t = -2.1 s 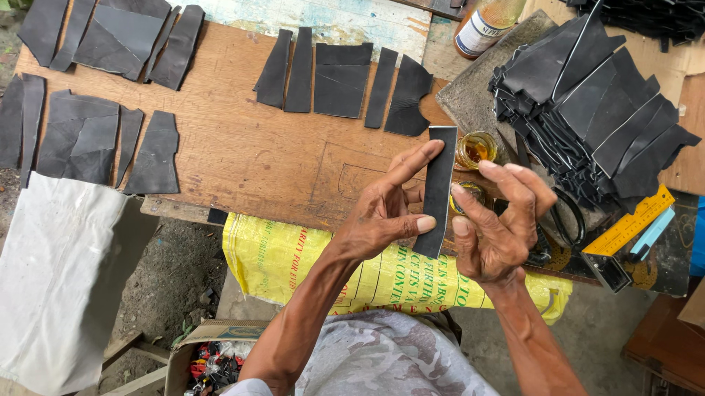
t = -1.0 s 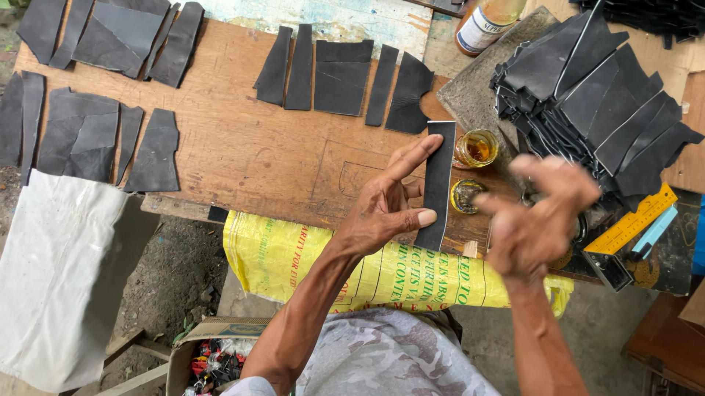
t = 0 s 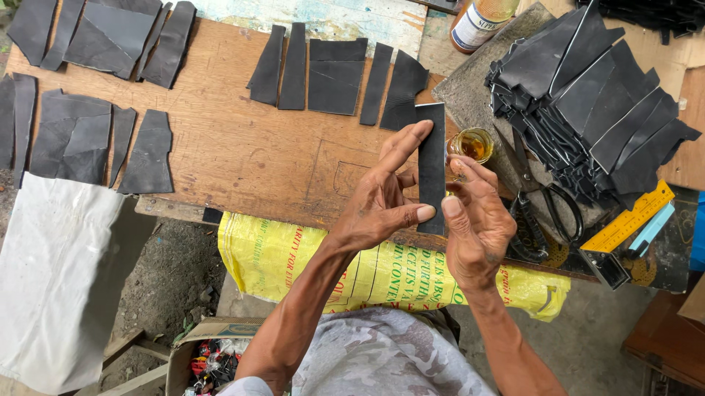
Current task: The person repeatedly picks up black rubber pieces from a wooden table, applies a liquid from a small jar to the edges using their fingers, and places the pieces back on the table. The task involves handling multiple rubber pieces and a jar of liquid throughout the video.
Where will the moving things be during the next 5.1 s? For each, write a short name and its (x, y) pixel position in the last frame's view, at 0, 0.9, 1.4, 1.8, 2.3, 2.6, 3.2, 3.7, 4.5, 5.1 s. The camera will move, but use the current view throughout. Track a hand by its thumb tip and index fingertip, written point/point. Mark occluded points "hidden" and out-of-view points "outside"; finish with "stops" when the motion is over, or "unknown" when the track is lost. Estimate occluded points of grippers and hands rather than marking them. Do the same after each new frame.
narrow black rubber strip: (431, 168) (423, 165) (417, 161) (406, 150) (404, 149) (404, 150) (404, 152) (426, 192) (381, 155) (373, 182)
left hand: (437, 217)/(429, 123) (424, 213)/(418, 120) (419, 207)/(407, 118) (417, 197)/(395, 106) (415, 196)/(394, 107) (413, 193)/(391, 109) (411, 197)/(393, 110) (413, 240)/(429, 145) (390, 176)/(370, 123) (361, 179)/(357, 151)
right hand: (450, 200)/(458, 166) (448, 211)/(440, 181) (446, 224)/(436, 196) (433, 223)/(439, 183) (427, 228)/(432, 195) (443, 228)/(439, 206) (439, 229)/(426, 205) (454, 184)/(444, 158) (490, 181)/(474, 166) (497, 171)/(478, 158)

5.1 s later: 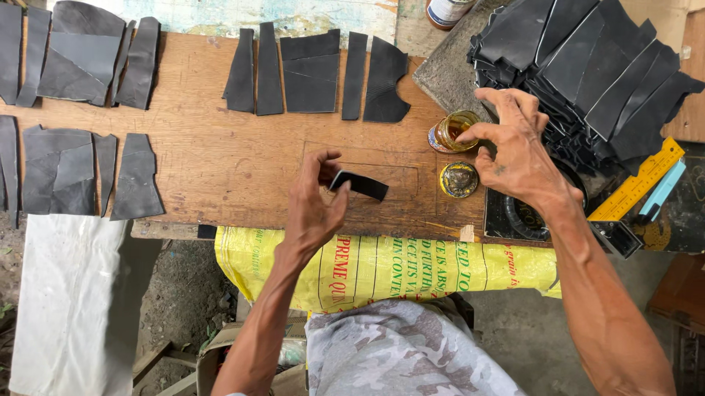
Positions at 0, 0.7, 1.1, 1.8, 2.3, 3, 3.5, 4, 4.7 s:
narrow black rubber strip: (359, 184) (402, 201) (422, 207) (419, 208) (417, 200) (408, 179) (410, 179) (396, 171) (393, 171)
left hand: (346, 182)/(338, 155) (394, 224)/(401, 199) (413, 230)/(422, 178) (416, 233)/(423, 176) (411, 225)/(416, 165) (410, 225)/(399, 141) (411, 224)/(401, 140) (399, 217)/(388, 135) (399, 217)/(384, 136)
right hand: (485, 157)/(464, 147) (468, 164)/(468, 147) (466, 172)/(477, 150) (438, 205)/(441, 176) (433, 214)/(433, 185) (430, 221)/(434, 174) (431, 225)/(425, 176) (443, 216)/(433, 185) (447, 166)/(456, 143)

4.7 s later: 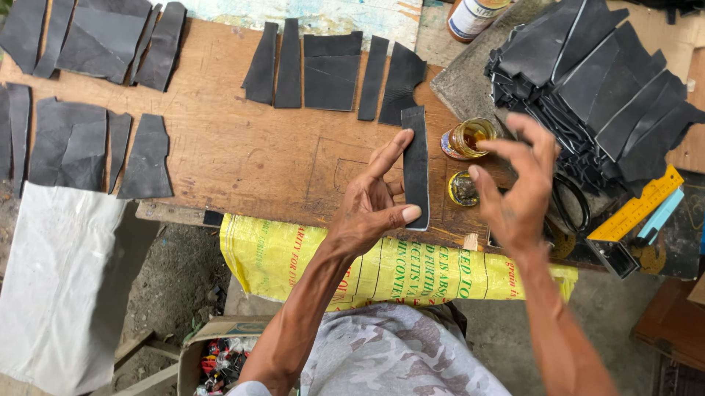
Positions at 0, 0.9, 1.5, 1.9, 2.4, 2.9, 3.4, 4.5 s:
narrow black rubber strip: (416, 168) (413, 155) (401, 150) (393, 150) (403, 158) (400, 156) (407, 162) (398, 151)
left hand: (420, 213)/(409, 133) (422, 205)/(403, 119) (416, 202)/(389, 113) (414, 198)/(376, 116) (407, 208)/(391, 121) (408, 200)/(389, 118) (408, 206)/(400, 127) (409, 190)/(387, 113)
right hand: (466, 169)/(478, 148) (423, 223)/(432, 196) (413, 216)/(427, 204) (418, 222)/(428, 211) (440, 235)/(423, 194) (440, 246)/(430, 216) (481, 160)/(480, 148) (420, 237)/(420, 210)

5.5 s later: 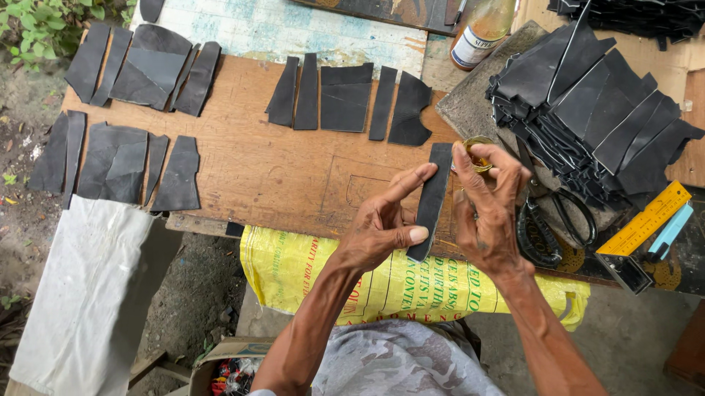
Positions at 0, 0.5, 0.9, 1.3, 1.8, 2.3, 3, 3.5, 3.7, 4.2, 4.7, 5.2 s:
narrow black rubber strip: (433, 200) (394, 169) (374, 225) (340, 242) (192, 37) outside outside outside outside stops
left hand: (426, 236)/(430, 167) (405, 201)/(377, 144) (353, 216)/(345, 206) (291, 251)/(272, 236) (178, 72)/(157, 72) (153, 17)/(143, 12) (146, 6)/(143, 12) outside outside (344, 61)/(354, 50) (497, 123)/(473, 142) (560, 53)/(584, 16)
right hand: (467, 192)/(456, 151) (432, 245)/(450, 206) (391, 268)/(410, 224) (380, 253)/(378, 197) (340, 165)/(359, 112) (351, 216)/(358, 180) (349, 219)/(354, 188) (342, 213)/(344, 183) (335, 208)/(333, 178) (484, 185)/(479, 182) (647, 169)/(693, 163) (625, 123)/(704, 75)

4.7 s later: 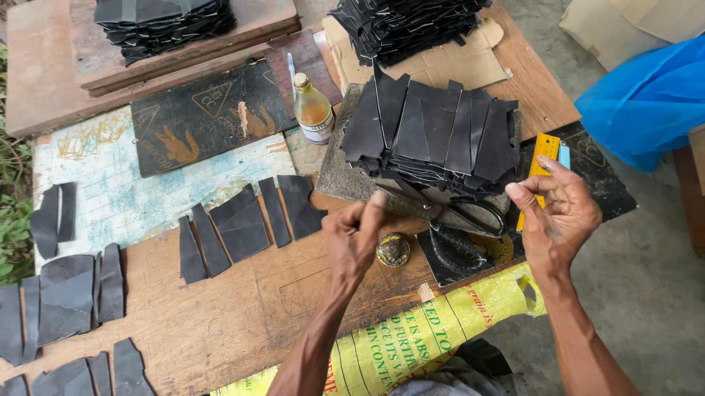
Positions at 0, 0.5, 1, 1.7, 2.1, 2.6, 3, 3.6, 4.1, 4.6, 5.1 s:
wide black rubber panel: (428, 123) (428, 123) (428, 123) (433, 122) (413, 96) (351, 152) (321, 277) (316, 297) (332, 281) stops
left hand: (377, 202)/(370, 225) (388, 127)/(387, 92) (385, 132)/(388, 98) (418, 134)/(411, 122) (379, 122)/(380, 99) (323, 200)/(320, 165) (304, 304)/(295, 273) (315, 319)/(300, 290) (333, 306)/(318, 276) (330, 306)/(305, 266) (336, 305)/(306, 263)
right hand: (511, 185)/(540, 163) (474, 150)/(498, 95) (437, 169)/(458, 99) (471, 134)/(472, 94) (485, 135)/(480, 90) (465, 148)/(462, 90) (410, 201)/(396, 182) (395, 209)/(370, 214) (404, 209)/(379, 216) (365, 236)/(353, 221) (347, 261)/(335, 232)

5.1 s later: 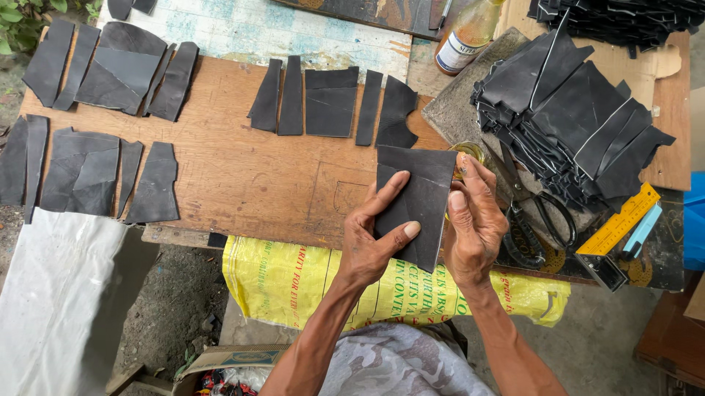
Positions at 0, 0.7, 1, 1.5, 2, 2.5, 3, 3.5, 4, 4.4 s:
wide black rubber panel: (413, 206) (414, 203) (405, 196) (392, 186) (405, 196) (382, 181) (398, 182) (397, 170) (392, 167) (383, 162)
left hand: (421, 229)/(407, 175) (421, 229)/(406, 173) (413, 219)/(397, 164) (410, 214)/(385, 157) (418, 228)/(398, 165) (394, 205)/(386, 178) (414, 221)/(404, 179) (420, 210)/(405, 162) (417, 210)/(400, 160) (412, 203)/(390, 154)
right hand: (458, 195)/(462, 161) (456, 198)/(466, 155) (445, 219)/(442, 183) (431, 233)/(428, 204) (439, 213)/(441, 175) (476, 185)/(468, 167) (465, 182)/(467, 170) (438, 218)/(439, 184) (430, 228)/(432, 194) (416, 224)/(422, 200)

